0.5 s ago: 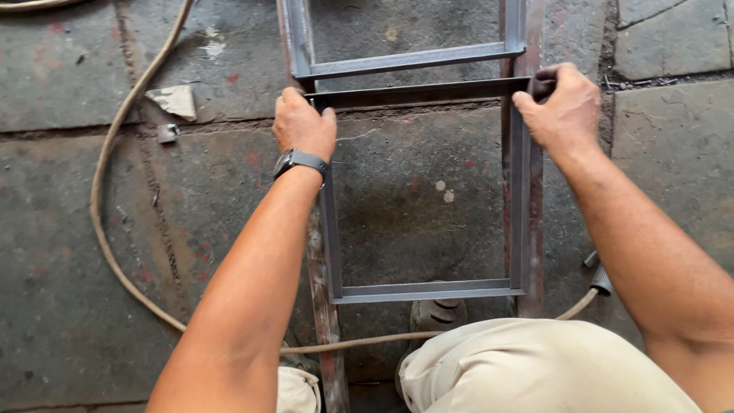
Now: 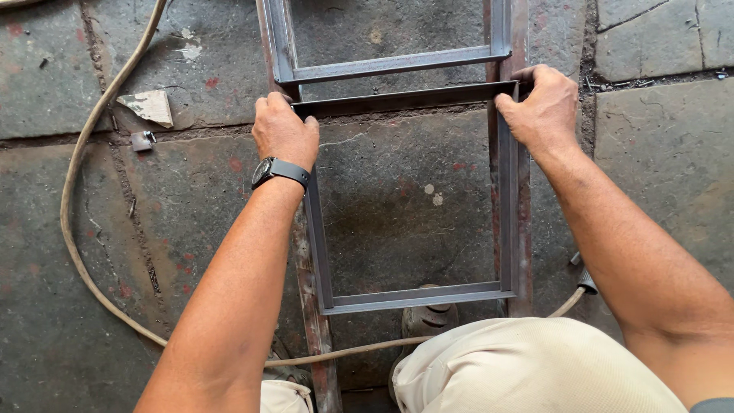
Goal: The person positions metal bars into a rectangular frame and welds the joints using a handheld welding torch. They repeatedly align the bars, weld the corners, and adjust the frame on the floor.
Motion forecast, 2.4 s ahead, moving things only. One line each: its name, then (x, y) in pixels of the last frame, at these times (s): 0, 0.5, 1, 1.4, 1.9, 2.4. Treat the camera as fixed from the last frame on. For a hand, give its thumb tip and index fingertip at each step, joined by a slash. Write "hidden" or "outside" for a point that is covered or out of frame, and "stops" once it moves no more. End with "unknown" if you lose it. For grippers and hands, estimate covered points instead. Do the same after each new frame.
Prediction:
left hand: (311, 114)/(286, 98) (307, 121)/(285, 118) (304, 119)/(280, 117) (304, 117)/(281, 101) (304, 114)/(290, 96) (304, 115)/(291, 97)

